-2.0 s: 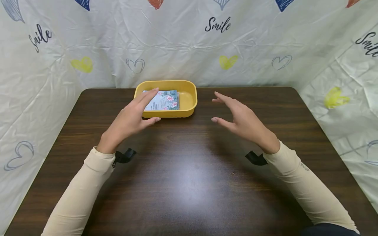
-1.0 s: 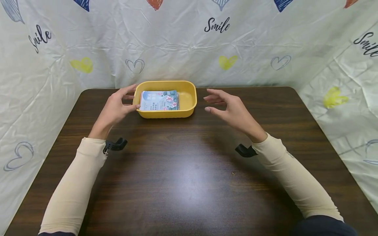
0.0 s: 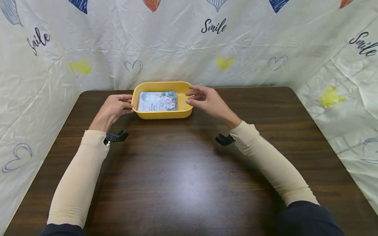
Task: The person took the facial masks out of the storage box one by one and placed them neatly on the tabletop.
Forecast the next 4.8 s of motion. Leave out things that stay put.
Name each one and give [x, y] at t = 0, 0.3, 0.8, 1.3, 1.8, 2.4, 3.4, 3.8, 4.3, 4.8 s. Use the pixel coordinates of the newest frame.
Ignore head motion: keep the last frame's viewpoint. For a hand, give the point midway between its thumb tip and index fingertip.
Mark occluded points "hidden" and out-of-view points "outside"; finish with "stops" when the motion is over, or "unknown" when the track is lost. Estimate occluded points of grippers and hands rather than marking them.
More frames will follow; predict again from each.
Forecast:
blue floral facial mask packet: [157, 102] [157, 102] [157, 102] [157, 102] [157, 102] [157, 101] [155, 100] [155, 100] [157, 96] [164, 92]
right hand: [192, 94] [188, 91] [179, 88] [172, 88] [170, 90] [169, 90] [171, 95] [170, 96] [173, 92] [181, 87]

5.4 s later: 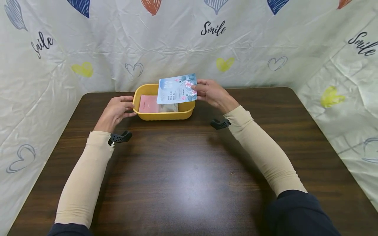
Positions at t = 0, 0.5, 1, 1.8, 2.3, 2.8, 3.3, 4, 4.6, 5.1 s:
blue floral facial mask packet: [177, 89] [188, 87] [201, 86] [217, 87] [217, 94] [213, 101] [213, 104] stops
right hand: [196, 84] [206, 83] [220, 83] [237, 85] [237, 89] [233, 93] [236, 96] [228, 91] [210, 89] [196, 85]

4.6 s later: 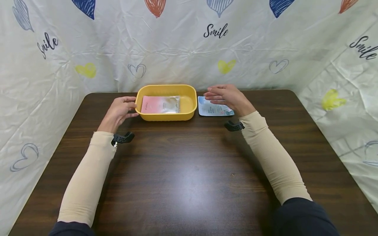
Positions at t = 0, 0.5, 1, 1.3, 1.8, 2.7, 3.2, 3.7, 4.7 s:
right hand: [212, 90] [198, 86] [189, 86] [184, 86] [178, 90] [176, 93] [179, 90] [173, 99] [181, 94]

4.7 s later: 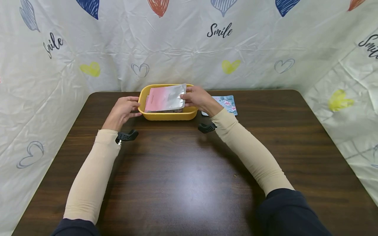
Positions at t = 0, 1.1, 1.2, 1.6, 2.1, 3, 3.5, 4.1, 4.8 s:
pink and silver facial mask packet: [166, 98] [188, 91] [190, 91] [198, 92] [207, 92] [225, 91] [235, 93] [241, 95] [253, 95]
right hand: [184, 94] [209, 87] [212, 87] [221, 88] [230, 88] [249, 87] [258, 90] [266, 93] [278, 93]

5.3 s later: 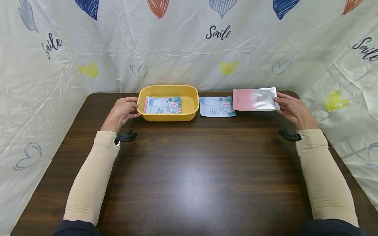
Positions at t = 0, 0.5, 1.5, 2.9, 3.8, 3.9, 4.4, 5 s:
pink and silver facial mask packet: [256, 100] [256, 103] [255, 108] stops
right hand: [280, 96] [282, 97] [282, 99] [247, 93] [229, 89] [226, 89] [213, 89] [199, 90]

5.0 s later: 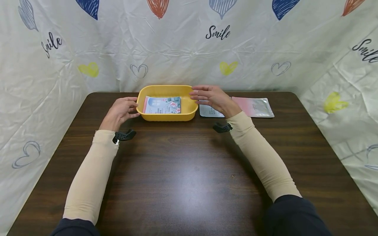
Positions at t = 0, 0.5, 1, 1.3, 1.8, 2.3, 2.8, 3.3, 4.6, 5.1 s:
right hand: [198, 90] [191, 90] [184, 91] [180, 91] [176, 93] [174, 94] [174, 93] [176, 91] [177, 97] [182, 93]

